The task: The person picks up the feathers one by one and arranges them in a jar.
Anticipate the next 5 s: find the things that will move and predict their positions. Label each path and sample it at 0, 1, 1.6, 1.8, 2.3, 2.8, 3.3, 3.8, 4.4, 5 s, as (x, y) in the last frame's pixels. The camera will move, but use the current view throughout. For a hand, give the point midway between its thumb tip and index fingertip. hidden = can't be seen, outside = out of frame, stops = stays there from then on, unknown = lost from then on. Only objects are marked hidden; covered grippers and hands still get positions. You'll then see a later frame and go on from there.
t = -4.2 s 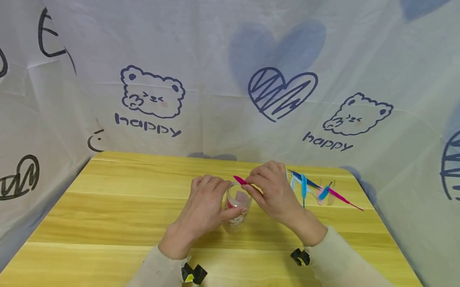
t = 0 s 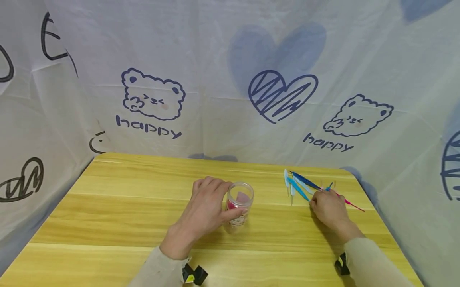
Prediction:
turquoise feather: (299, 189) (299, 192) (300, 192) (301, 192) (302, 189) (299, 183) (289, 180) (272, 171) (253, 161) (247, 172)
right hand: (306, 200) (303, 196) (303, 195) (303, 196) (303, 194) (301, 189) (292, 185) (275, 175) (253, 170) (247, 178)

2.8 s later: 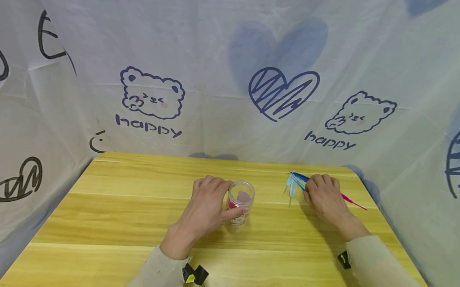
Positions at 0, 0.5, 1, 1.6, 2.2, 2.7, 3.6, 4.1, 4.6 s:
turquoise feather: (300, 183) (290, 179) (273, 171) (254, 160) (246, 171) (244, 179) hidden hidden hidden
right hand: (303, 188) (294, 184) (276, 174) (254, 169) (247, 178) (244, 183) (244, 184) (270, 175) (303, 178)

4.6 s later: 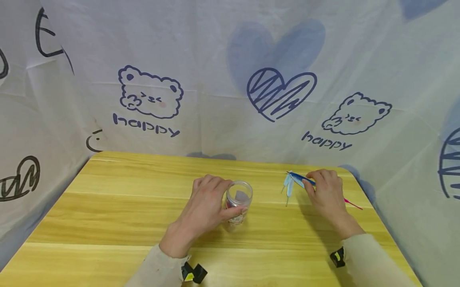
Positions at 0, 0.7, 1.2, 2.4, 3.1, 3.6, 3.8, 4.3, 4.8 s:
pale blue feather: (298, 181) (298, 181) (298, 181) (303, 197) (303, 198) (307, 199) (309, 193) (306, 187) (299, 182)
dark blue feather: (301, 178) (301, 178) (301, 178) (305, 186) (312, 187) stops
right hand: (300, 178) (307, 184) (303, 187) (306, 199) (304, 200) (308, 201) (309, 197) (307, 190) (295, 182)

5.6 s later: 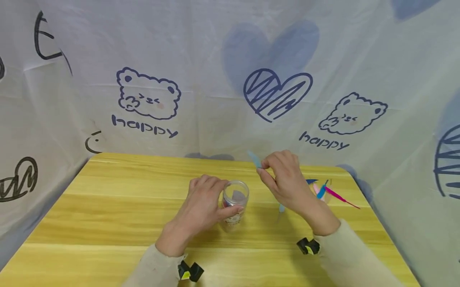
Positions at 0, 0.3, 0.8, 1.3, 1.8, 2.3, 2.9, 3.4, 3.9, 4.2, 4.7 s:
pale blue feather: (257, 162) (245, 160) (239, 162) (238, 172) (238, 174) (238, 177) hidden hidden hidden hidden hidden
right hand: (258, 168) (247, 171) (240, 171) (241, 178) (240, 181) (240, 182) (242, 179) (273, 178) (285, 195) (283, 201) (282, 199)

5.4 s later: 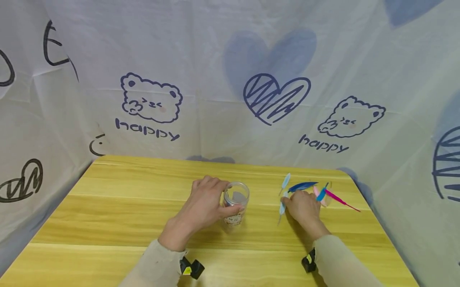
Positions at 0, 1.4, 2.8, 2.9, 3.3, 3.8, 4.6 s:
pale blue feather: (282, 205) (278, 196) (276, 170) (276, 166) (272, 163) (252, 173) (237, 197)
right hand: (283, 201) (277, 199) (275, 169) (274, 167) (270, 160) (250, 170) (244, 180)

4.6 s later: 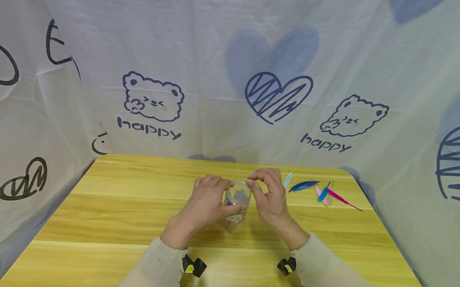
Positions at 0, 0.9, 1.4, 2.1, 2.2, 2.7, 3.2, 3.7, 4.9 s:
right hand: (246, 179) (307, 177) (330, 186) (334, 187) (334, 188) (330, 190) (331, 190) (330, 194) (330, 194)

